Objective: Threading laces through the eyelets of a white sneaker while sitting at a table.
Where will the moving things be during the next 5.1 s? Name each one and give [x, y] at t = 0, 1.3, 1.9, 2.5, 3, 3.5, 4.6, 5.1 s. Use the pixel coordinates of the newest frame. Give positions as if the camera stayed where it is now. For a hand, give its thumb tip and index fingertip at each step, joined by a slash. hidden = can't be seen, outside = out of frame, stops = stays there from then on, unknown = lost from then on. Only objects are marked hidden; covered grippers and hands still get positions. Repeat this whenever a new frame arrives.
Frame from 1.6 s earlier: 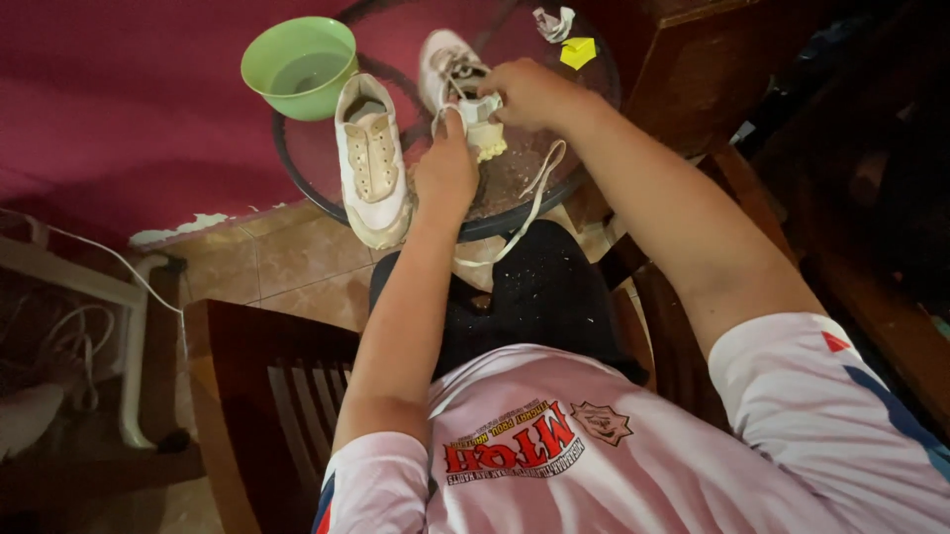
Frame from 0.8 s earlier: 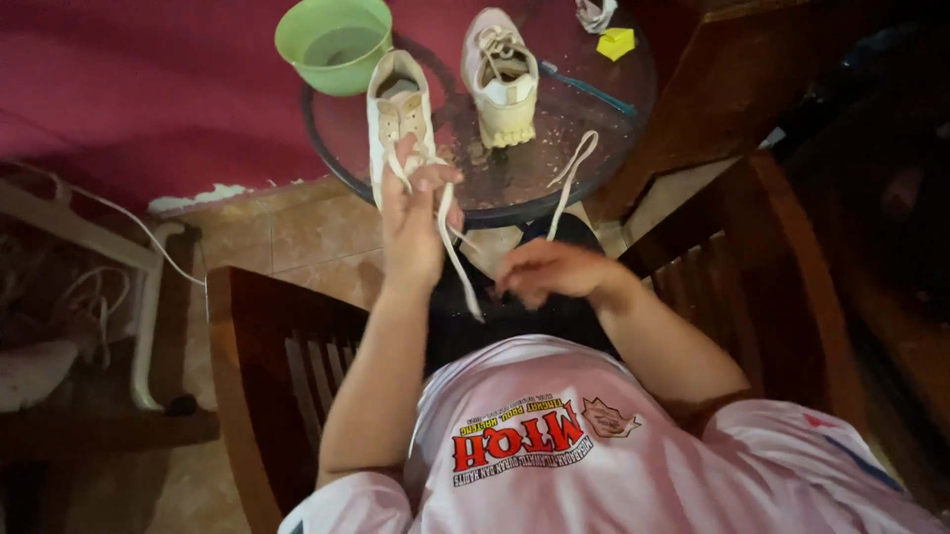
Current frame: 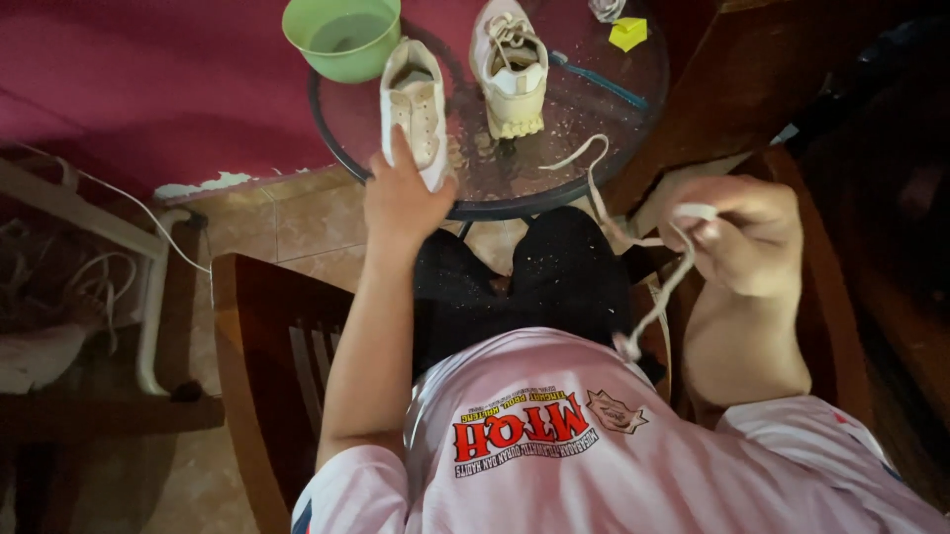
white sneaker with open eyelets: [414, 114] [480, 156] [480, 156] [484, 152] [481, 150] stops
white shoelace: [675, 237] [620, 61] [563, 204] [569, 174] [540, 244] [535, 267] [524, 288] [525, 286]
left hand: [450, 176]/[393, 126] [374, 169]/[387, 181] [455, 192]/[479, 175] [484, 185]/[496, 162] [497, 184]/[508, 150] [481, 195]/[482, 177] [492, 202]/[491, 170] [484, 197]/[485, 157]
right hand: [699, 229]/[679, 217] [736, 20]/[751, 41] [606, 150]/[586, 142] [563, 159]/[551, 135] [517, 178]/[516, 173] [514, 180]/[509, 176] [501, 188]/[508, 195] [500, 182]/[514, 185]

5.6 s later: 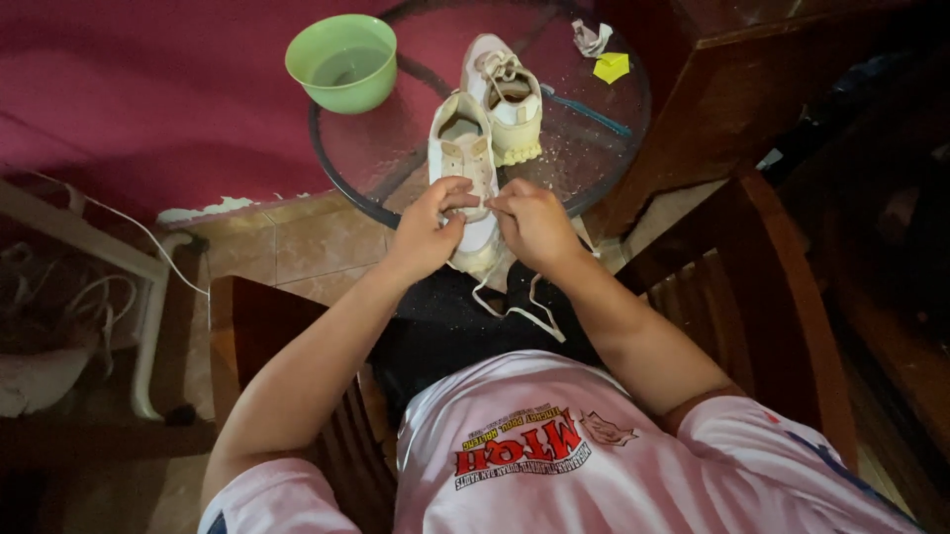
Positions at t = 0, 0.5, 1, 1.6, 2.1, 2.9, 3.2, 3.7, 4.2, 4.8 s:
left hand: [461, 217]/[473, 183] [466, 216]/[477, 184] [462, 218]/[473, 199] [479, 210]/[487, 206] [475, 206]/[472, 202] [457, 184]/[454, 186] [458, 213]/[448, 189] [478, 201]/[437, 198] [455, 192]/[436, 201] [452, 191]/[438, 204]
right hand: [494, 209]/[491, 209] [496, 205]/[494, 201] [493, 207]/[488, 202] [496, 211]/[491, 201] [494, 214]/[490, 199] [471, 191]/[468, 174] [474, 181]/[465, 177] [471, 186]/[465, 184] [465, 192]/[464, 197] [464, 200]/[463, 200]

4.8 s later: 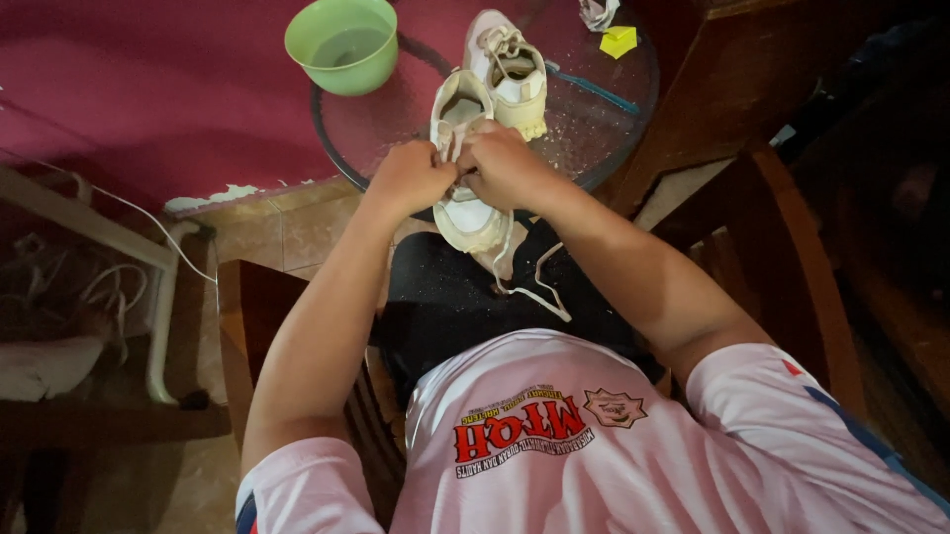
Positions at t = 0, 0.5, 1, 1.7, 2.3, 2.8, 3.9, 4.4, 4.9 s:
white shoelace: [518, 289] [517, 287] [514, 289] [516, 288] [522, 287] [521, 289] hidden hidden [393, 262]
left hand: [451, 172]/[437, 185] [446, 199]/[447, 191] [452, 201]/[451, 190] [428, 189]/[426, 185] [468, 180]/[442, 192] [439, 191]/[435, 195] unknown
right hand: [464, 181]/[462, 181] [460, 183]/[448, 188] [461, 190]/[455, 182] [484, 161]/[464, 168] [483, 178]/[477, 179] [483, 177]/[485, 178] [498, 174]/[493, 174] [505, 172]/[493, 167] [551, 190]/[537, 185]

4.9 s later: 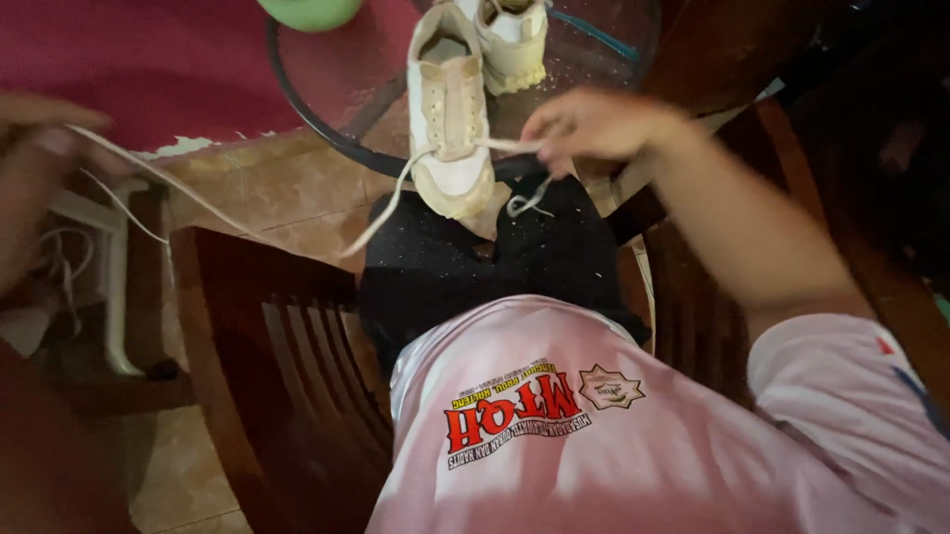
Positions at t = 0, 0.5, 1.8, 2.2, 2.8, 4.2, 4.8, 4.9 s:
white shoelace: [371, 230] [410, 191] [512, 139] [524, 128] [537, 129] [493, 141] [485, 136] [482, 136]
left hand: [83, 130]/[124, 129] [175, 255]/[193, 216] [460, 159]/[452, 96] [415, 176]/[416, 154] [415, 175]/[409, 180] [475, 182]/[548, 184] [464, 183]/[538, 195] [470, 185]/[538, 195]
right hand: [543, 147]/[527, 141] [696, 97]/[669, 96] [584, 159]/[553, 145] [655, 135]/[644, 144] [848, 90]/[817, 96] [525, 232]/[516, 218] [534, 244]/[506, 230] [533, 238]/[509, 227]

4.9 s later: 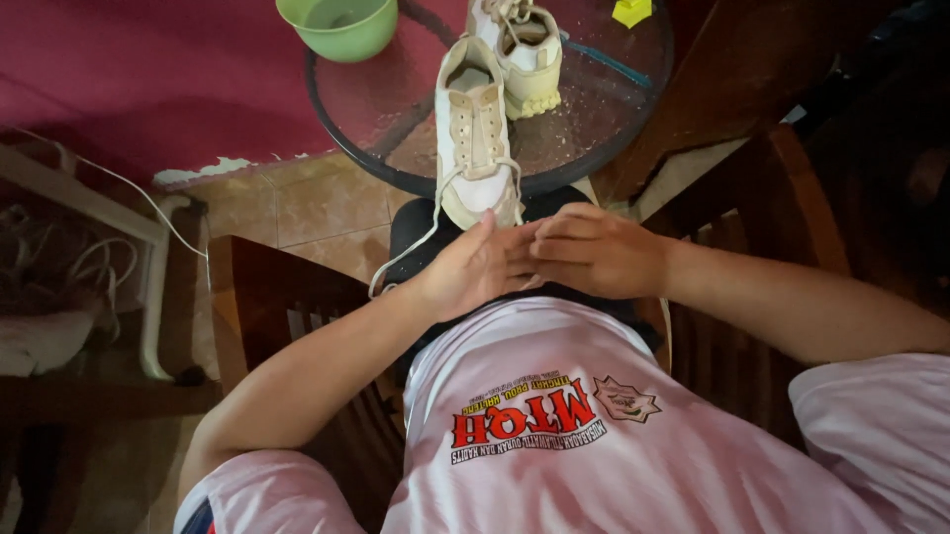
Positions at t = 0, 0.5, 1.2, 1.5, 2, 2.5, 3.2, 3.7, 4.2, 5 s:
white shoelace: [502, 165] [515, 191] [477, 171] [468, 173] [464, 171] [466, 173] [471, 175] [473, 176] [468, 181] [439, 160]
left hand: [489, 210]/[554, 220] [460, 172]/[461, 167] [465, 151]/[441, 143] [452, 160]/[439, 150] [462, 169]/[444, 154] [461, 171]/[448, 157] [453, 173]/[451, 161] [452, 174]/[451, 162] [454, 171]/[449, 169] [254, 72]/[267, 72]
right hand: [548, 261]/[525, 250] [558, 174]/[543, 178] [483, 149]/[482, 145] [473, 157]/[470, 159] [469, 157]/[467, 155] [469, 163]/[467, 158] [469, 164]/[466, 155] [466, 164]/[462, 156] [463, 160]/[458, 160] [484, 146]/[462, 154]

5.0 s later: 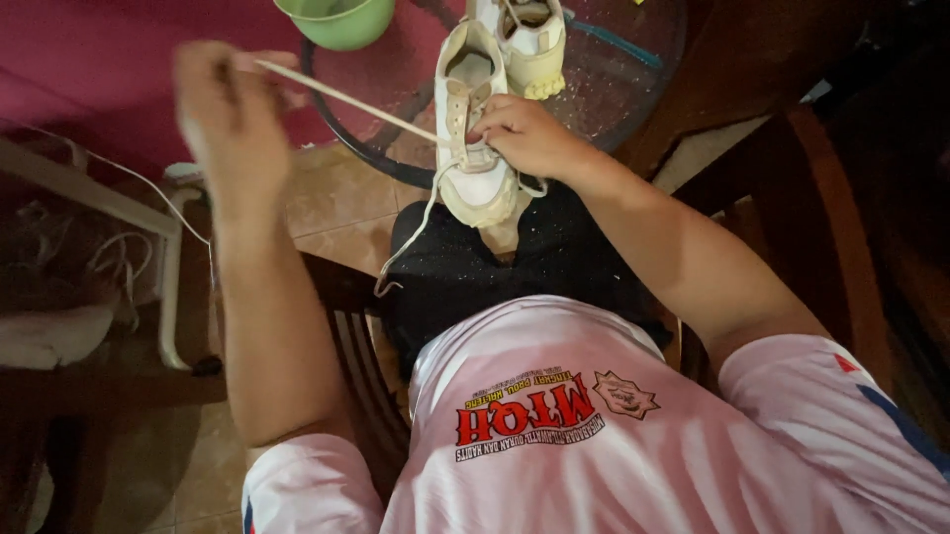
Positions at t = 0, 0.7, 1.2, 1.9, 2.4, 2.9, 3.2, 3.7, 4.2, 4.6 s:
white shoelace: [438, 145] [442, 174] [443, 165] [446, 164] [442, 166] [440, 167] [441, 168] [440, 171] [443, 172] [440, 188]
left hand: [241, 60]/[254, 59] [445, 158]/[443, 136] [440, 145]/[441, 145] [448, 161]/[444, 152] [402, 159]/[402, 138] [426, 152]/[426, 149] [430, 167]/[429, 140] [439, 158]/[431, 150] [452, 188]/[441, 185] [457, 193]/[454, 211]
right hand: [488, 129]/[465, 138] [488, 134]/[459, 146] [501, 125]/[496, 144] [500, 130]/[501, 143] [509, 125]/[506, 144] [504, 132]/[504, 146] [507, 132]/[504, 148] [506, 129]/[480, 140] [551, 175]/[530, 180] [492, 259]/[485, 251]

